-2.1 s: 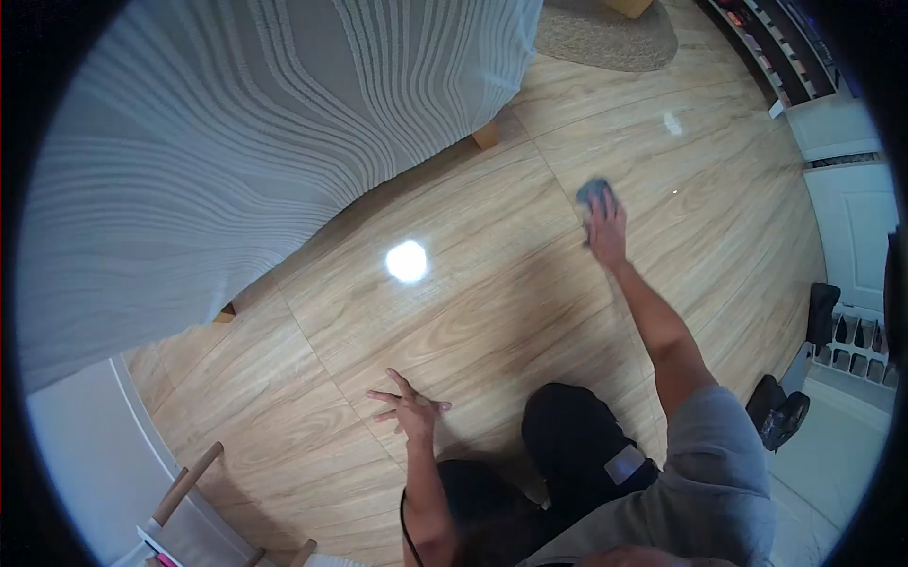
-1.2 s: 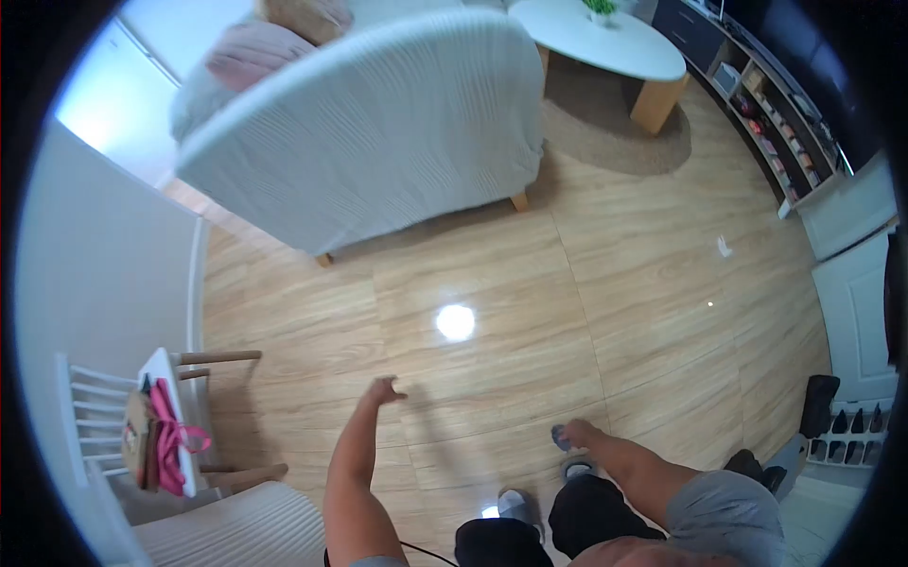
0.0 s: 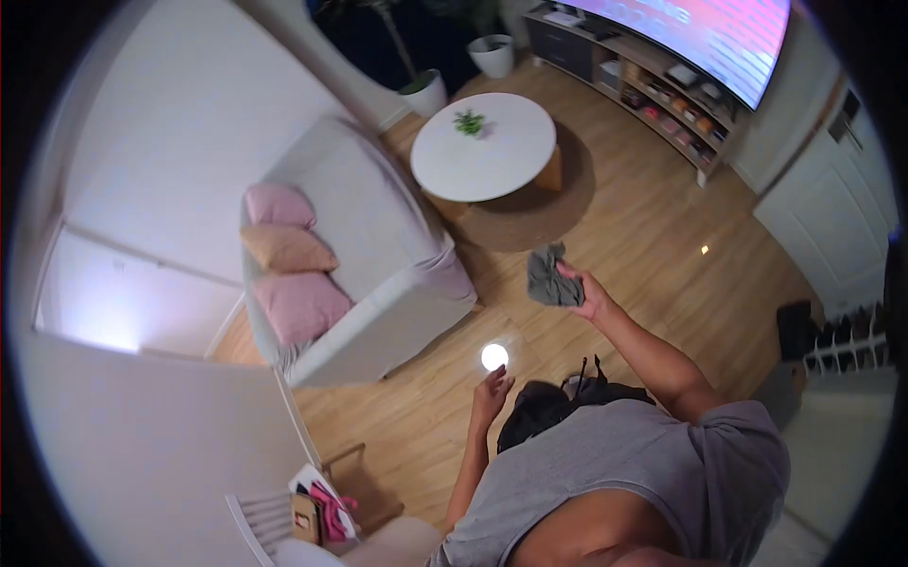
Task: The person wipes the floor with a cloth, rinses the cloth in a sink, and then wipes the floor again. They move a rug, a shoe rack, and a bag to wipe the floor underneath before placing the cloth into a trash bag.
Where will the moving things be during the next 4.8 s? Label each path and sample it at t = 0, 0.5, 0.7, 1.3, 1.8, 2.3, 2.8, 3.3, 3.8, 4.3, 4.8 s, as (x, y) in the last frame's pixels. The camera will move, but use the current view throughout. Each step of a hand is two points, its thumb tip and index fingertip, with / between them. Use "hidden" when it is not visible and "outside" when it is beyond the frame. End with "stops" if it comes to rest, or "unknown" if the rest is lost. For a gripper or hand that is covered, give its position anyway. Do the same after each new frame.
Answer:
gray cleaning cloth: (552, 279) (647, 252) (685, 335) outside outside outside hidden hidden hidden hidden hidden
left hand: (511, 374)/(503, 361) (603, 258)/(612, 256) (671, 295)/(680, 297) outside outside unknown
right hand: (562, 263)/(544, 256) (680, 242)/(663, 232) (710, 331)/(707, 326) outside outside outside unknown

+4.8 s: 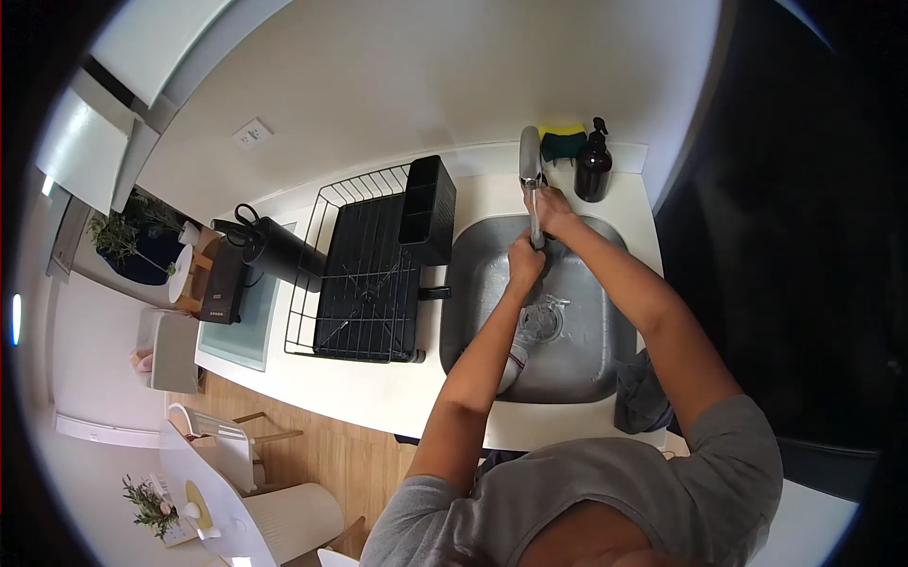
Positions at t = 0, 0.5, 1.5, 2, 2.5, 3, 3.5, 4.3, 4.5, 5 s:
gray cleaning cloth: (536, 283) (528, 271) (541, 298) (536, 303) (539, 310) (537, 310) (523, 295) (538, 315) (550, 316) (565, 328)
left hand: (549, 241)/(536, 236) (516, 255)/(508, 248) (516, 287)/(513, 303) (521, 264)/(539, 275) (528, 292)/(534, 290) (533, 306)/(542, 309) (497, 284)/(500, 288) (532, 290)/(539, 284) (542, 297)/(545, 301) (584, 355)/(586, 346)
right hand: (522, 182)/(529, 168) (549, 268)/(550, 262) (552, 252)/(561, 268) (533, 284)/(532, 272) (556, 271)/(558, 268) (524, 291)/(525, 304) (543, 291)/(550, 284) (539, 283)/(543, 281) (563, 284)/(559, 286) (530, 314)/(535, 316)

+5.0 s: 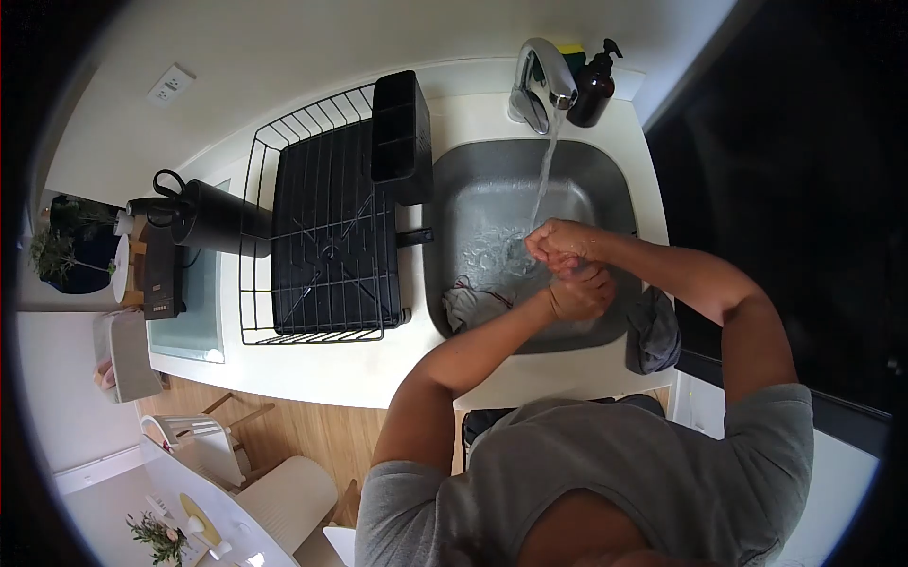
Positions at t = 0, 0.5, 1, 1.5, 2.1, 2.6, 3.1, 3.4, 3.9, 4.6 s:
gray cleaning cloth: (579, 269) (590, 195) (576, 212) hidden hidden (594, 343) (218, 435) (167, 440) (126, 400) (102, 331)
left hand: (598, 298)/(601, 288) (596, 226)/(592, 222) (601, 232)/(597, 223) (586, 265)/(587, 252) (596, 292)/(595, 276) (456, 524)/(470, 523) (226, 493)/(197, 468) (169, 443)/(157, 427) (127, 409)/(125, 401) (101, 339)/(102, 338)
right hand: (539, 255)/(547, 258) (551, 132)/(566, 159) (523, 173)/(545, 180) (517, 223)/(532, 232) (519, 278)/(523, 269) (585, 334)/(590, 313) (207, 432)/(197, 422) (160, 434)/(159, 431) (122, 389)/(119, 388) (102, 320)/(101, 321)

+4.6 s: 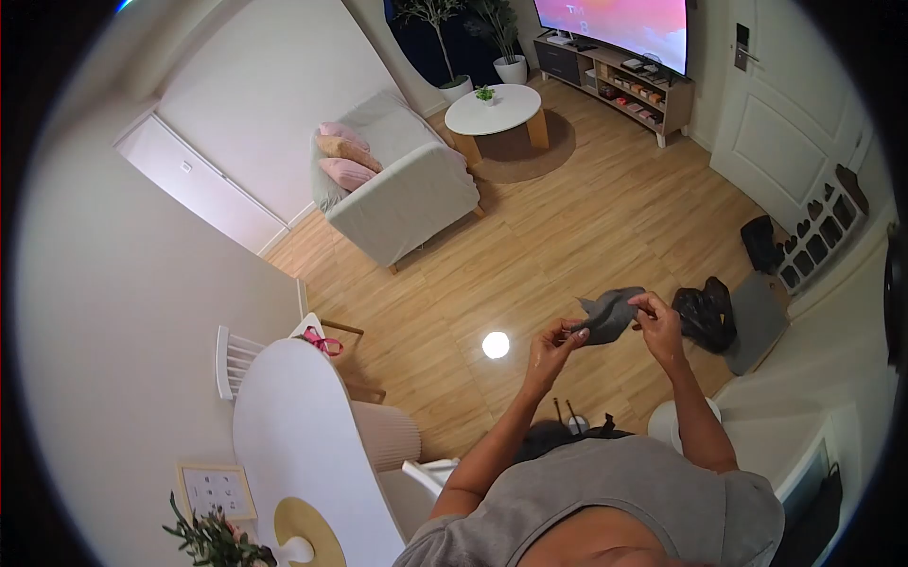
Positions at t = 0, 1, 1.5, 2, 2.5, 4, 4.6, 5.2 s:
gray cleaning cloth: (607, 316) (552, 100) (493, 103) (484, 90) (475, 88) (483, 79) (485, 86) (447, 89)
left hand: (585, 328)/(584, 321) (552, 97)/(552, 93) (459, 128)/(454, 133) (434, 140)/(436, 152) (424, 134)/(431, 141) (413, 113)/(412, 119) (398, 79)/(397, 78) (389, 92)/(385, 90)
right hand: (638, 309)/(631, 300) (556, 95)/(553, 94) (493, 95)/(490, 95) (482, 81)/(480, 82) (473, 81)/(473, 82) (485, 72)/(486, 72) (489, 80)/(492, 82) (453, 83)/(456, 87)

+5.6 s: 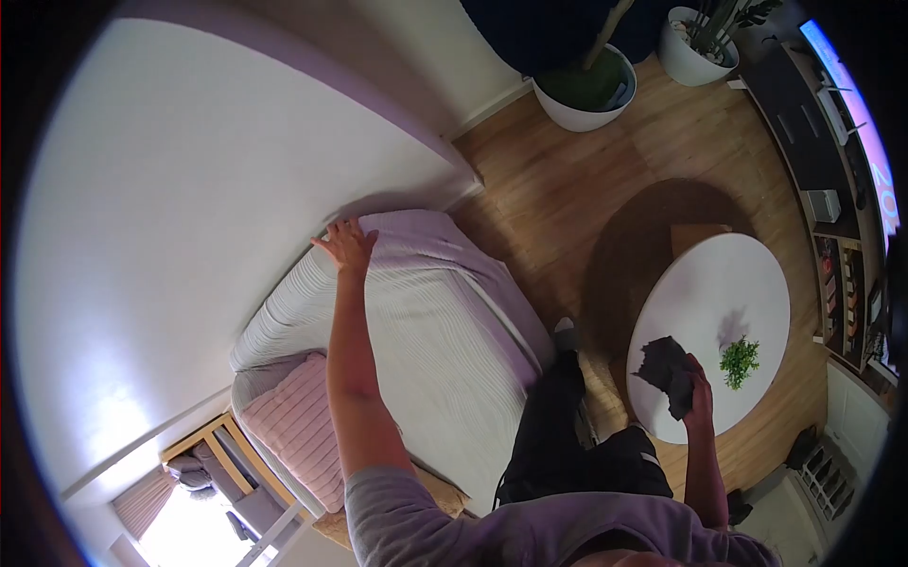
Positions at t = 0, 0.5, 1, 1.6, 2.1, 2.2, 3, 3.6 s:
gray cleaning cloth: (665, 373) (601, 240) (553, 191) (483, 236) (498, 142) (478, 155) (586, 183) (618, 169)
left hand: (372, 233)/(351, 215) (470, 249)/(464, 233) (542, 243)/(539, 233) (495, 222)/(488, 210) (514, 216)/(493, 192) (513, 216)/(493, 191) (514, 220)/(493, 189) (629, 146)/(625, 128)
right hand: (690, 370)/(687, 350) (611, 247)/(611, 238) (560, 205)/(551, 190) (472, 245)/(462, 239) (490, 139)/(486, 127) (480, 146)/(475, 135) (586, 187)/(579, 176) (612, 168)/(604, 159)

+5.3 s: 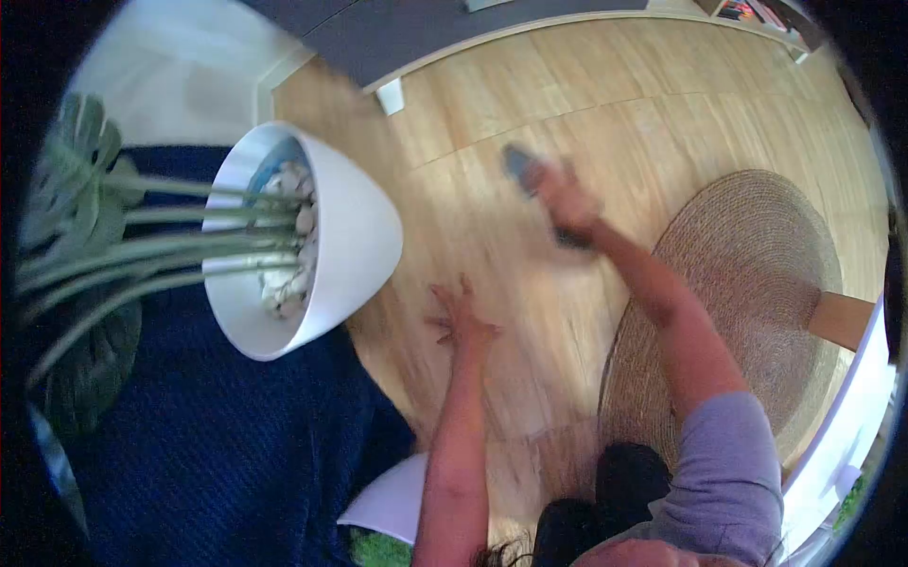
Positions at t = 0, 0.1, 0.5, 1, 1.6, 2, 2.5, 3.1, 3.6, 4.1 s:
gray cleaning cloth: (543, 194) (621, 147) (622, 76) (434, 169) (342, 103) (385, 136) (671, 30) (723, 48) (698, 38) hidden
left hand: (498, 323)/(453, 273) (503, 311)/(460, 253) (502, 316)/(459, 251) (491, 308)/(456, 247) (487, 245)/(439, 213) (488, 238)/(446, 186) (523, 171)/(488, 110) (545, 124)/(529, 63) (546, 125)/(522, 68) (515, 150)/(513, 92)
right hand: (549, 187)/(535, 164) (618, 141)/(613, 123) (601, 65)/(611, 54) (444, 185)/(413, 166) (332, 122)/(317, 109) (391, 154)/(370, 150) (650, 23)/(655, 14) (710, 40)/(717, 36) (681, 24)/(688, 17) (511, 15)/(496, 12)

